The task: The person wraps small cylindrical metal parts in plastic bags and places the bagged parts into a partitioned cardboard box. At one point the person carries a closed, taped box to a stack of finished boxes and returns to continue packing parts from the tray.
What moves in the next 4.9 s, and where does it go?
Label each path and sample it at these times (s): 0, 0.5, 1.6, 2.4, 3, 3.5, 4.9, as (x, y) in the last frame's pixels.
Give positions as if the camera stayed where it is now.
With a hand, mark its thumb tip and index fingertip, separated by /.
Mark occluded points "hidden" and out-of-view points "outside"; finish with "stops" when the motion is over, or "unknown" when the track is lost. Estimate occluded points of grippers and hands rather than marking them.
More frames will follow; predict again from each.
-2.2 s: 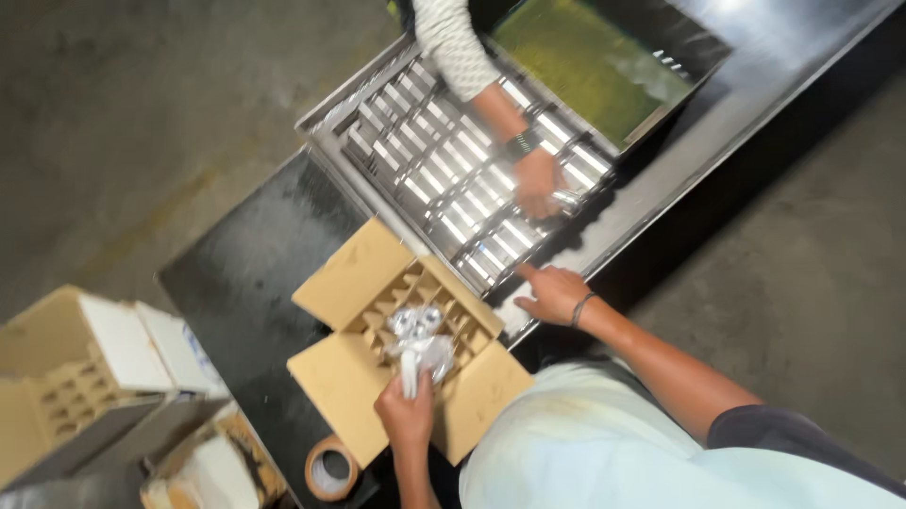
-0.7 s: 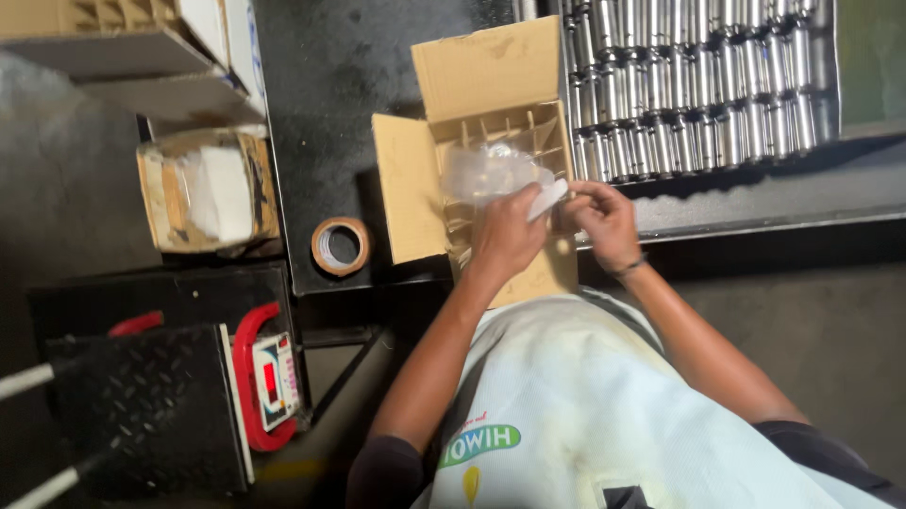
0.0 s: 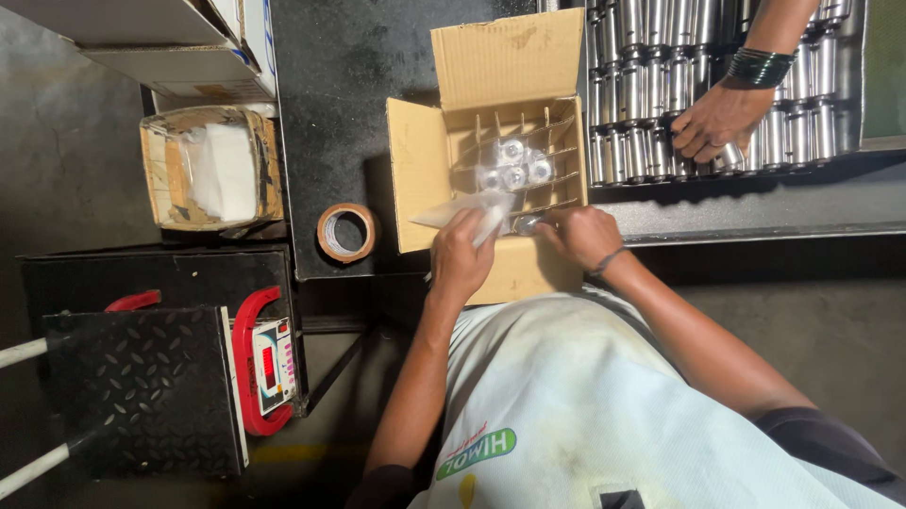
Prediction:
bundle of white plastic bags: (490, 223) (470, 226) (464, 262) (439, 271) (448, 246) (448, 217) (450, 262)
shiny metal cylinder: (532, 223) (543, 226) (508, 236) (468, 222) hidden hidden hidden
left hand: (496, 225)/(487, 210) (483, 219)/(480, 207) (483, 246)/(470, 208) (463, 254)/(452, 212) (449, 203)/(458, 188) (472, 216)/(463, 215) (444, 214)/(448, 213)
right hand: (540, 228)/(549, 223) (579, 219)/(568, 228) (502, 263)/(499, 215) (468, 231)/(485, 212) (507, 180)/(505, 188) (551, 210)/(570, 168) (514, 220)/(494, 216)

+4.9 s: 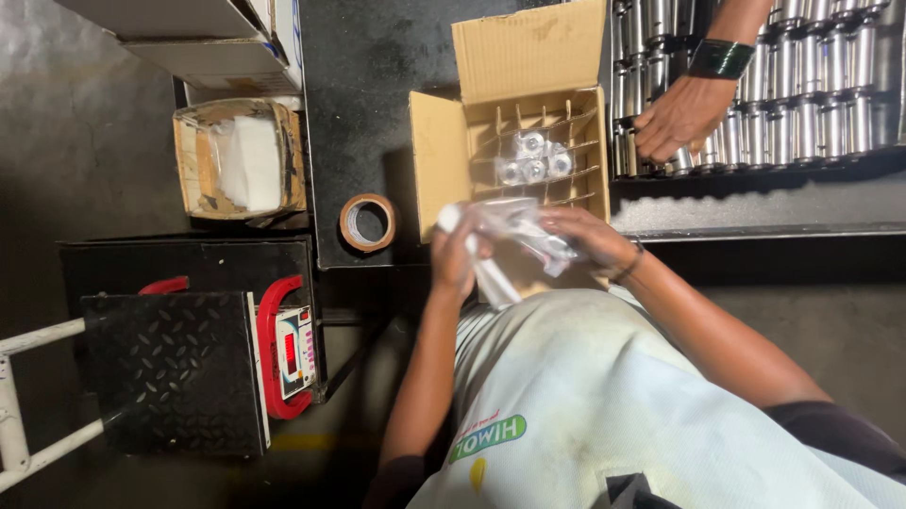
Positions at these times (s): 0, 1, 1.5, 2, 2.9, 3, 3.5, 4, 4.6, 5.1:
bundle of white plastic bags: (476, 256) (451, 232) (456, 203) (485, 202) (459, 245) (462, 244) (456, 242) (477, 204) (448, 239) (490, 186)
shiny metal cylinder: (541, 238) hidden hidden hidden (504, 216) stops
shiny metal cylinder: hidden hidden (621, 149) (614, 141) (618, 239) (577, 208) (560, 209) (507, 212) hidden hidden
left hand: (472, 208)/(475, 207) (457, 195)/(466, 186) (477, 202)/(464, 203) (508, 195)/(499, 199) (459, 200)/(461, 208) (456, 198)/(460, 207) (501, 222)/(486, 216) (496, 225)/(481, 216) (462, 210)/(465, 200) (515, 192)/(504, 189)
right hand: (542, 215)/(520, 211) (512, 180)/(518, 185) (608, 183)/(634, 156) (600, 157)/(618, 165) (633, 250)/(591, 234) (602, 214)/(573, 195) (580, 200)/(558, 186) (501, 227)/(521, 203) (511, 212)/(512, 207) (551, 210)/(558, 184)

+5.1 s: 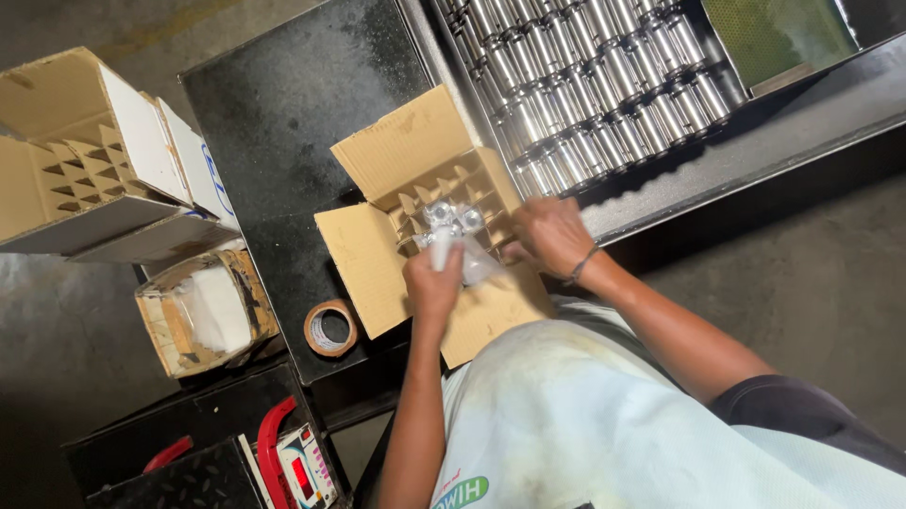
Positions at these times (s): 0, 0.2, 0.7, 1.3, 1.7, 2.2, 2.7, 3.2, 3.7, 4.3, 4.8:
bundle of white plastic bags: (440, 253) (456, 257) (450, 255) (461, 282) (435, 289) (455, 287) (478, 279) (454, 259) (506, 255) (431, 319) (446, 248)
shiny metal cylinder: hidden hidden (532, 209) (490, 238) (512, 250) (493, 260) stops
shiny metal cylinder: hidden hidden hidden hidden hidden hidden hidden (551, 178) (512, 240) (435, 234) hidden
left hand: (464, 250)/(455, 250) (475, 260)/(464, 254) (466, 248)/(459, 241) (469, 275)/(474, 255) (435, 254)/(445, 255) (457, 266)/(456, 252) (497, 257)/(492, 252) (470, 249)/(465, 242) (502, 258)/(508, 249) (424, 296)/(424, 280) (464, 250)/(458, 247)
right hand: (499, 256)/(496, 231) (502, 259)/(498, 220) (555, 208)/(558, 224) (511, 240)/(502, 233) (516, 262)/(507, 239) (493, 265)/(493, 243) (510, 270)/(491, 234) (568, 186)/(569, 200) (518, 239)/(498, 226) (439, 271)/(411, 238) (489, 248)/(478, 212)

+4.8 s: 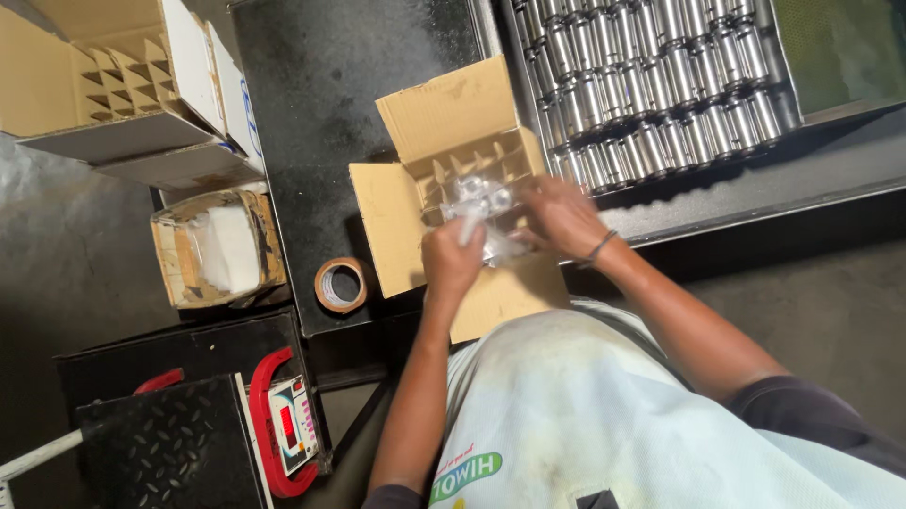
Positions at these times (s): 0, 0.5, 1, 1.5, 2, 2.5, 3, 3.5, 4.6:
bundle of white plastic bags: (469, 226) (456, 237) (467, 244) (449, 289) (450, 226) (458, 245) (482, 238) (451, 282) (455, 264)
shiny metal cylinder: (576, 110) (581, 102) (491, 227) (445, 213) (437, 222) stops
shiny metal cylinder: hidden hidden hidden hidden hidden (632, 161) (559, 205) (469, 221) (434, 200)
left hand: (487, 231)/(481, 227) (473, 230)/(467, 234) (476, 223)/(480, 219) (441, 264)/(445, 251) (472, 225)/(465, 228) (474, 240)/(465, 239) (497, 230)/(492, 230) (429, 242)/(439, 245) (474, 228)/(476, 227)
right hand: (513, 233)/(508, 194) (577, 126)/(601, 132) (510, 224)/(504, 208) (453, 226)/(434, 197) (534, 222)/(525, 190) (597, 200)/(616, 179) (590, 200)/(576, 218) (475, 211)/(465, 213) (499, 229)/(501, 226)

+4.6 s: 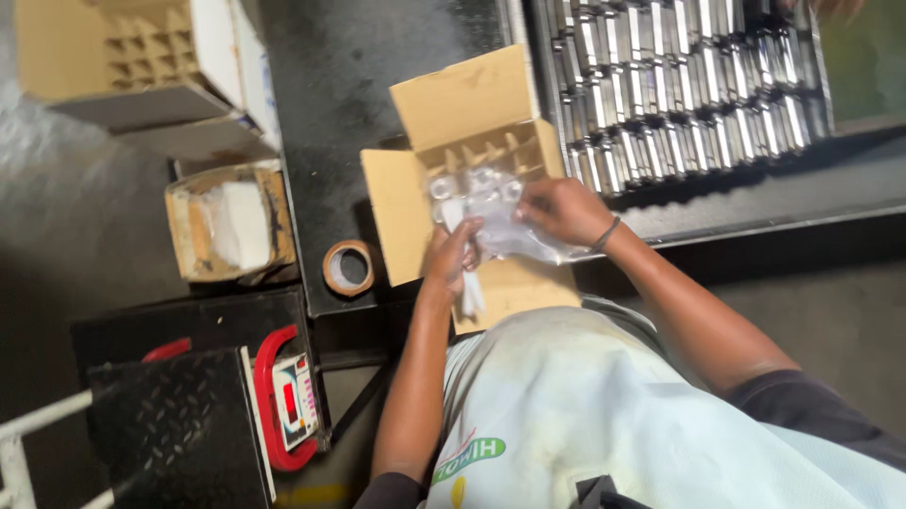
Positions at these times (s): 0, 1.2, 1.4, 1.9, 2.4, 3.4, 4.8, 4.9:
bundle of white plastic bags: (462, 254) (488, 244) (494, 261) (479, 231) (509, 243) (476, 256) (466, 267) (456, 281)
shiny metal cylinder: hidden hidden (594, 171) (589, 178) (529, 221) (442, 164) stops
left hand: (483, 220)/(486, 218) (516, 234)/(514, 230) (519, 238)/(522, 235) (495, 221)/(488, 222) (514, 246)/(516, 222) (468, 234)/(471, 216) (468, 237)/(478, 239) (450, 244)/(460, 251)
right hand: (508, 223)/(510, 219) (518, 267)/(506, 213) (530, 250)/(518, 209) (594, 193)/(605, 205) (540, 234)/(540, 209) (492, 234)/(493, 225) (520, 256)/(508, 243) (520, 260)/(510, 240)

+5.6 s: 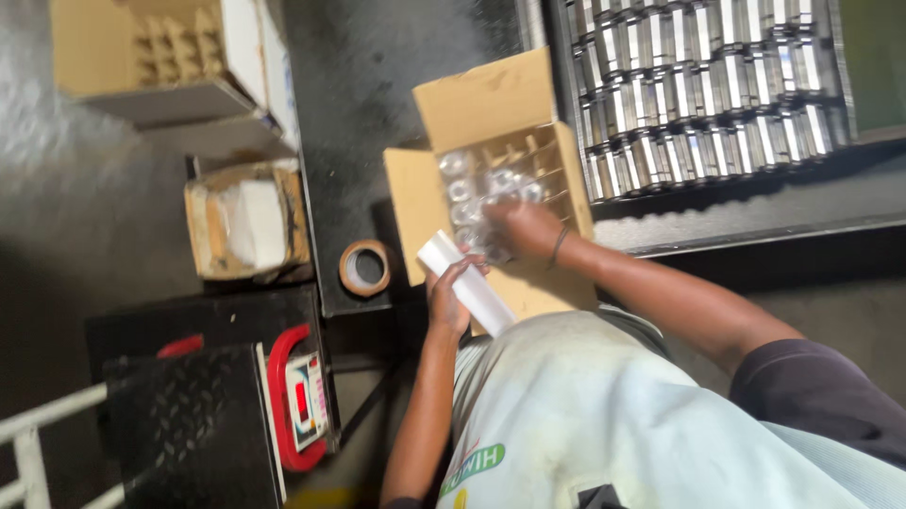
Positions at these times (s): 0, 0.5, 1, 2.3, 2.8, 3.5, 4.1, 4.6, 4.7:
bundle of white plastic bags: (466, 284) (459, 293) (492, 276) (460, 247) (503, 243) (451, 288) (451, 280) (491, 229) (505, 255)
shiny metal cylinder: hidden hidden hidden (664, 163) (558, 244) (493, 188) (483, 194) (484, 186) (484, 186)
left hand: (464, 263)/(465, 246) (453, 273)/(457, 256) (474, 248)/(475, 230) (474, 240)/(472, 239) (514, 240)/(515, 239) (436, 246)/(442, 256) (453, 246)/(459, 234) (496, 237)/(495, 235) (518, 240)/(526, 241)
right hand: (491, 231)/(493, 215) (482, 243)/(493, 226) (503, 231)/(507, 235) (607, 206)/(639, 190) (588, 238)/(576, 255) (490, 206)/(491, 178) (462, 219)/(479, 211) (546, 227)/(558, 218) (533, 259)/(519, 222)

